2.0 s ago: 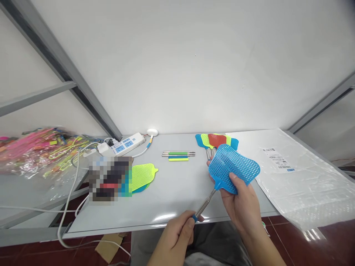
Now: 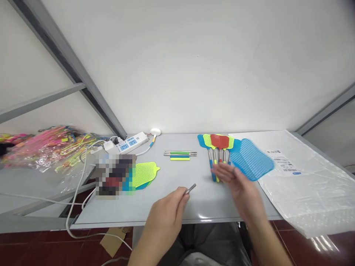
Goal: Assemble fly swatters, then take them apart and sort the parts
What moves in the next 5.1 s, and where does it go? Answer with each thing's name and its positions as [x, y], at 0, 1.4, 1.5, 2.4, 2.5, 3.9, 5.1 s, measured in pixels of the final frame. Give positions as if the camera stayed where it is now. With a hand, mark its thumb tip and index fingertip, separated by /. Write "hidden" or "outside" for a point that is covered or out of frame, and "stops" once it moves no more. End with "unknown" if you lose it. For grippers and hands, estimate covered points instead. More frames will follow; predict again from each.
blue mesh swatter head: [252, 160] [217, 208] [212, 225] outside outside outside outside
telescopic rod with blue grip: [183, 196] outside outside outside outside outside outside
left hand: [185, 196]/[188, 201] [203, 251]/[210, 259] outside outside outside outside outside
right hand: [238, 167]/[223, 165] [201, 250]/[186, 228] outside/[182, 254] outside/[215, 250] outside/[213, 256] outside outside

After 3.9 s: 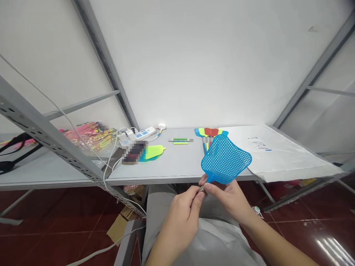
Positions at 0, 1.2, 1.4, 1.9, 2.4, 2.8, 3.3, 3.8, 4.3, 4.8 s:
blue mesh swatter head: [225, 160] [263, 141] [266, 142] [272, 161] [275, 172] [292, 163] [283, 159] [268, 130] hidden hidden
telescopic rod with blue grip: [194, 199] [202, 186] [203, 186] [200, 177] [195, 193] [191, 179] [190, 176] [188, 166] [192, 164] [192, 152]
left hand: [204, 194]/[211, 194] [197, 191]/[198, 202] [198, 191]/[200, 197] [200, 188]/[205, 192] [193, 187]/[191, 205] [154, 177]/[156, 195] [140, 176]/[145, 194] [119, 178]/[126, 193] [123, 177]/[135, 188] [128, 171]/[132, 171]
right hand: [205, 185]/[203, 182] [227, 165]/[223, 167] [219, 173]/[216, 174] [219, 169]/[218, 171] [204, 187]/[206, 192] [227, 169]/[224, 172] [221, 167]/[219, 168] [215, 154]/[210, 158] [229, 148]/[226, 153] [234, 134]/[233, 139]

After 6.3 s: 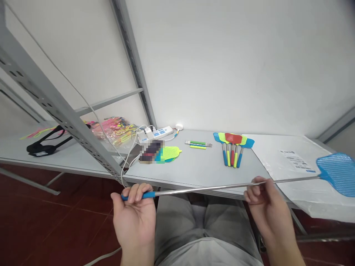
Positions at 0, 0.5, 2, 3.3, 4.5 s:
blue mesh swatter head: [338, 174] [313, 185] [225, 128] [229, 136] [229, 136]
telescopic rod with blue grip: [222, 187] [203, 191] [224, 145] [228, 151] [228, 151]
left hand: [117, 193]/[125, 199] [105, 194]/[114, 195] [226, 150]/[225, 158] [228, 152]/[229, 156] [224, 159]/[223, 150]
right hand: [262, 181]/[252, 182] [317, 185]/[307, 180] [236, 156]/[233, 154] [241, 156]/[240, 155] [236, 157]/[236, 157]

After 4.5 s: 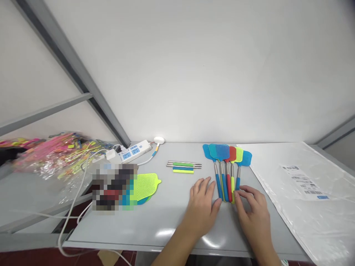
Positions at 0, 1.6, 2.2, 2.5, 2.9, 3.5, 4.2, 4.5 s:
neon yellow handle grip: [183, 171] [182, 188] [187, 195] [181, 201] [170, 211] [164, 213] hidden hidden
silver telescopic rod: hidden [208, 178] [210, 187] [199, 196] [185, 211] [174, 214] [120, 205] [110, 217]
left hand: [218, 199]/[216, 182] [174, 194]/[179, 192] [182, 199]/[188, 197] [167, 195]/[177, 195] [138, 193]/[170, 194] [133, 191]/[161, 194] [119, 217]/[125, 230] [103, 226]/[116, 241]
right hand: [235, 195]/[235, 193] [217, 179]/[217, 179] [216, 186]/[215, 189] [202, 196]/[205, 201] [192, 210]/[197, 214] [178, 214]/[181, 215] [137, 201]/[137, 176] [141, 211]/[142, 184]

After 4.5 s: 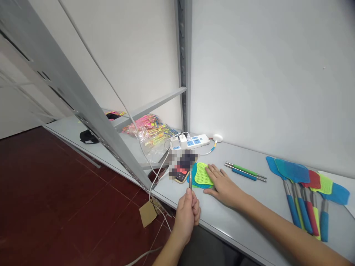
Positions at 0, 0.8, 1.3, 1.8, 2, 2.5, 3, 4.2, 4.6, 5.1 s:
neon yellow mesh swatter head: [205, 174] [306, 200] [351, 190] outside outside outside outside outside [352, 207] [320, 216]
neon yellow handle grip: hidden [237, 192] [264, 205] [263, 207] hidden hidden hidden hidden hidden hidden
silver telescopic rod: [190, 183] [243, 183] [277, 200] [274, 202] [280, 208] [285, 214] [284, 216] [280, 208] [275, 207] [264, 215]
left hand: [189, 186]/[193, 203] [243, 189]/[246, 199] [271, 208]/[276, 199] [269, 209]/[274, 200] [273, 213]/[279, 204] [274, 218]/[281, 208] [276, 220]/[282, 210] [271, 214]/[279, 204] [268, 212]/[275, 203] [260, 215]/[260, 228]
right hand: [204, 190]/[204, 168] [315, 204]/[308, 198] outside/[348, 202] outside outside outside outside outside outside [317, 222]/[333, 202]

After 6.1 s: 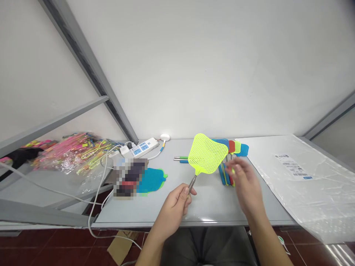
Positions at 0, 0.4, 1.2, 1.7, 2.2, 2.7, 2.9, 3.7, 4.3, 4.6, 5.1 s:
neon yellow mesh swatter head: [207, 154] [227, 164] [239, 177] [254, 169] [235, 173] [235, 174] [234, 175] [231, 176] [207, 165] [186, 158] [166, 171]
silver telescopic rod: [191, 185] [212, 196] [216, 199] [203, 197] [214, 203] [215, 203] [214, 203] [215, 203] [207, 194] [198, 195] [196, 200]
left hand: [189, 188]/[196, 197] [209, 197]/[214, 208] [212, 202]/[214, 215] [202, 202]/[200, 217] [212, 206]/[216, 222] [214, 207]/[218, 221] [213, 206]/[218, 219] [216, 203]/[220, 219] [208, 196]/[214, 198] [195, 189]/[199, 183] [178, 180]/[191, 176]
right hand: [232, 168]/[232, 159] [218, 172]/[203, 176] [229, 180]/[218, 186] [245, 171]/[227, 170] [223, 180]/[206, 181] [222, 182]/[206, 183] [221, 182]/[205, 182] [218, 187]/[201, 191] [212, 197]/[202, 187] [200, 206]/[193, 204] [203, 208]/[198, 214]

